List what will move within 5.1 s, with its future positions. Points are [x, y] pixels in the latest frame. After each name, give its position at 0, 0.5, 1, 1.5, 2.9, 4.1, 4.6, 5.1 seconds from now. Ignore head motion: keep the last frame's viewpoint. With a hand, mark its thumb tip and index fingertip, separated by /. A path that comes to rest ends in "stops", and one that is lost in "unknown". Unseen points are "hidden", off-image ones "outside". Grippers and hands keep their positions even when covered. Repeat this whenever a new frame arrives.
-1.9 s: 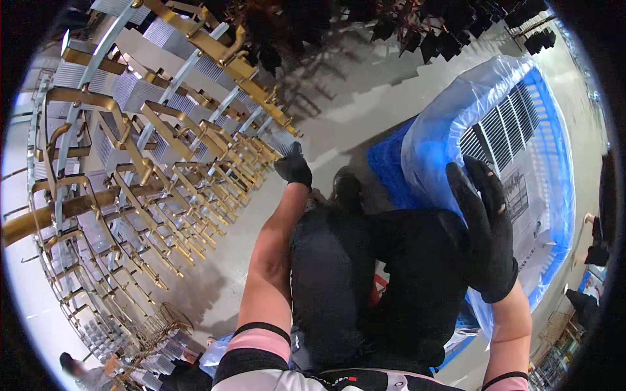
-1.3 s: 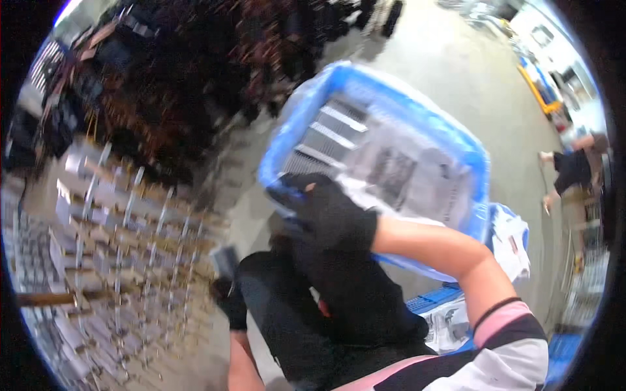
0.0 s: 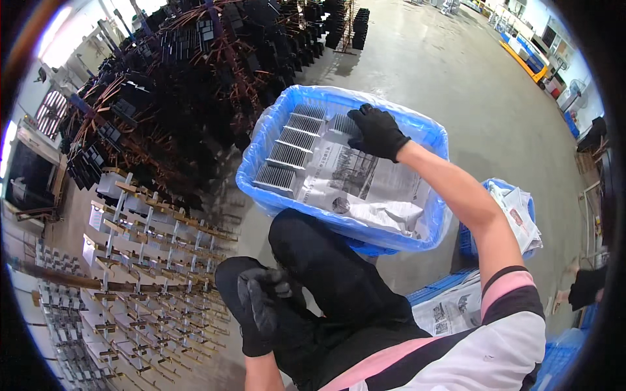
brass hook rack with pole: [142, 288] [142, 288] [142, 288] [142, 288] [152, 295] [165, 344] [162, 326] [157, 330]
finned aluminum heat sink: [345, 125] [337, 120] [332, 130] [298, 124] stops
finned aluminum heat sink: hidden hidden hidden hidden hidden hidden [99, 295] [106, 312]
finned aluminum heat sink: hidden hidden hidden hidden hidden [120, 335] [127, 340] [132, 365]
finned aluminum heat sink: hidden hidden hidden hidden hidden [180, 357] outside outside
finned aluminum heat sink: hidden hidden hidden hidden hidden [143, 346] [158, 374] outside
left hand: [245, 281]/[265, 272] [243, 293]/[262, 290] [252, 293]/[264, 290] [219, 344]/[230, 336] [63, 267]/[64, 270] [58, 330]/[64, 334] [54, 323]/[62, 332] [54, 335]/[65, 340]
right hand: [352, 145]/[350, 118] [344, 134]/[338, 117] [343, 129]/[331, 115] [322, 126]/[305, 113] [146, 195]/[144, 201] outside/[191, 378] outside [267, 390]/[261, 390]

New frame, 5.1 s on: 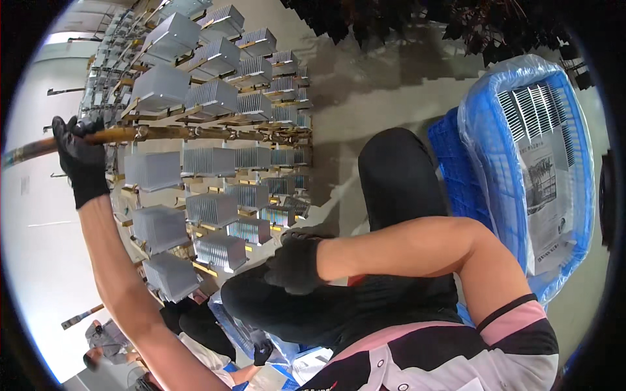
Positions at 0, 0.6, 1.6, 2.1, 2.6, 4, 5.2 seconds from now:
brass hook rack with pole: [215, 134] [214, 164] [229, 136] [238, 127] [226, 143] [219, 146] [219, 146]
finned aluminum heat sink: [186, 6] [178, 17] outside outside [307, 2] [361, 7] [559, 147]
finned aluminum heat sink: [174, 39] [159, 88] [255, 30] [259, 29] [259, 44] [226, 63] [226, 63]
finned aluminum heat sink: [159, 90] [152, 155] [200, 92] [216, 81] [204, 102] [177, 127] [177, 127]
finned aluminum heat sink: [154, 170] [156, 222] hidden hidden [164, 179] [151, 187] [151, 187]
finned aluminum heat sink: [172, 276] [175, 286] [154, 244] [144, 220] [138, 233] [137, 238] [137, 238]
finned aluminum heat sink: [159, 228] [167, 258] [154, 212] [150, 187] hidden [139, 221] [139, 221]
left hand: [60, 119]/[73, 125] [65, 183]/[73, 200] [97, 96]/[87, 94] [113, 68]/[114, 70] [113, 88]/[115, 101] [353, 88]/[283, 22] [381, 201]/[384, 178]
right hand: [292, 284]/[283, 276] [304, 264]/[299, 256] [314, 253]/[294, 238] [326, 214]/[305, 197] [331, 126]/[324, 109] [409, 4]/outside [547, 159]/[558, 138]

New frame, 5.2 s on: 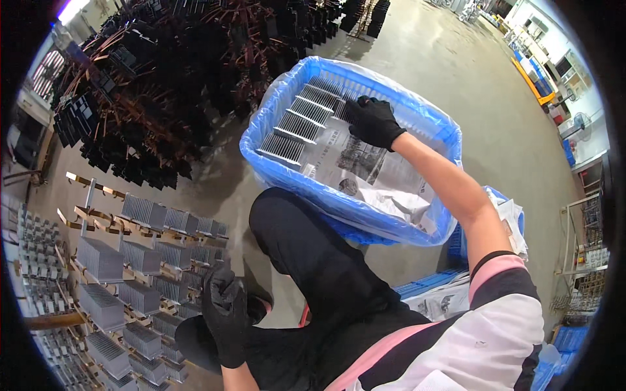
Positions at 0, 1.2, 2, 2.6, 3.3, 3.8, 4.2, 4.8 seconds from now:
finned aluminum heat sink: [101, 259] [105, 242] [125, 263] [269, 263] [338, 120] hidden hidden hidden
finned aluminum heat sink: [102, 305] [102, 305] [102, 305] [102, 305] [102, 305] [102, 305] [102, 305] [112, 294]
left hand: [235, 284]/[227, 269] [104, 244]/[102, 243] [113, 298]/[85, 283] [252, 282]/[226, 253] [224, 283]/[219, 273] [221, 302]/[200, 288] [104, 341]/[84, 323] [99, 304]/[93, 292]
right hand: [354, 130]/[349, 105] [99, 233]/[107, 238] [136, 216]/[137, 234] [290, 261]/[256, 203] [337, 139]/[334, 111] [321, 135]/[316, 106] [136, 307]/[112, 287] [105, 282]/[113, 292]

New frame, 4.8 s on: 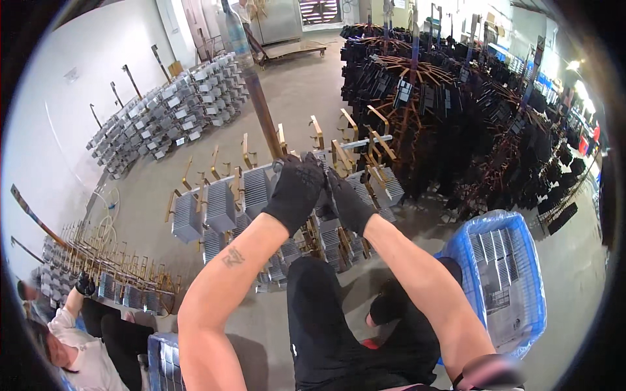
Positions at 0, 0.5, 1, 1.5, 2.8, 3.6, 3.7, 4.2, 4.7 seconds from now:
finned aluminum heat sink: [321, 186] [329, 193] [407, 260] [494, 281] hidden hidden hidden hidden hidden
finned aluminum heat sink: [256, 193] [256, 193] [256, 193] [256, 193] [256, 193] [262, 194] [260, 195] [273, 208] [373, 255]
left hand: [305, 175]/[310, 165] [303, 198]/[314, 167] [391, 263]/[384, 240] [391, 265]/[390, 248] [228, 196]/[239, 171] [245, 192]/[251, 176] [244, 192]/[252, 177] [238, 217]/[234, 183] [337, 255]/[336, 236]
right hand: [328, 176]/[315, 185] [346, 188]/[331, 190] [412, 287]/[417, 250] [497, 284]/[509, 262] [300, 244]/[295, 214] [267, 200]/[260, 187] [265, 195]/[258, 190] [286, 205]/[274, 211] [389, 277]/[399, 227]

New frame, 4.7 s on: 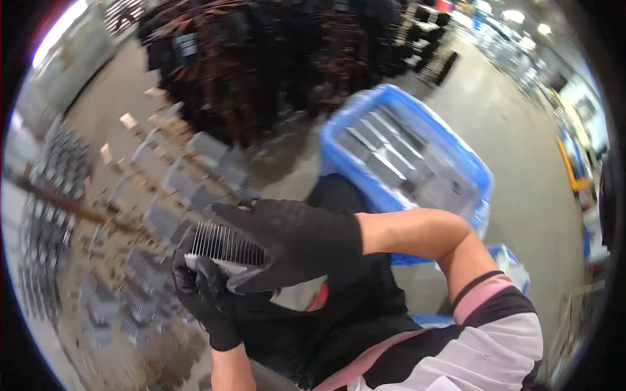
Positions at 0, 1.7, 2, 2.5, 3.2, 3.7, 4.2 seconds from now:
finned aluminum heat sink: [225, 249] hidden hidden hidden hidden hidden [397, 168]
finned aluminum heat sink: [96, 327] [96, 327] [96, 327] [98, 316] [115, 346] [226, 259] [441, 144]
left hand: [201, 266]/[190, 246] [88, 323]/[88, 333] [88, 333]/[96, 345] [101, 324]/[101, 323] [127, 352]/[115, 340] [253, 286]/[210, 271] [264, 261]/[246, 241]
right hand: [247, 270]/[221, 208] [235, 248]/[217, 235] [252, 256]/[243, 250] [265, 249]/[258, 243] [264, 248]/[255, 242] [257, 296]/[236, 232] [439, 160]/[449, 133]

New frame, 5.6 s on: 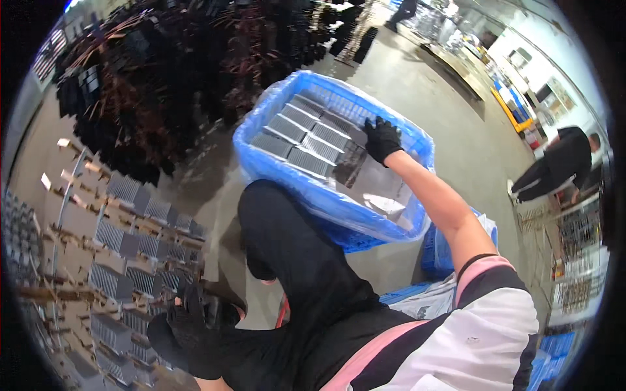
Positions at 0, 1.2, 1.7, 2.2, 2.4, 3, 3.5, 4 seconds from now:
finned aluminum heat sink: [83, 369] [84, 367] [82, 364] outside [163, 341] [362, 134] [366, 142] hidden
left hand: [209, 313]/[186, 298] [88, 378]/[91, 381] [98, 379]/[79, 366] outside [183, 362]/[154, 360] [226, 299]/[192, 286] [191, 311]/[168, 303] outside
right hand: [369, 139]/[366, 117] [246, 208]/[228, 202] [247, 208]/[231, 203] [249, 244]/[225, 236] [257, 289]/[225, 269] [371, 144]/[375, 116] [369, 147]/[366, 125] [336, 129]/[326, 115]

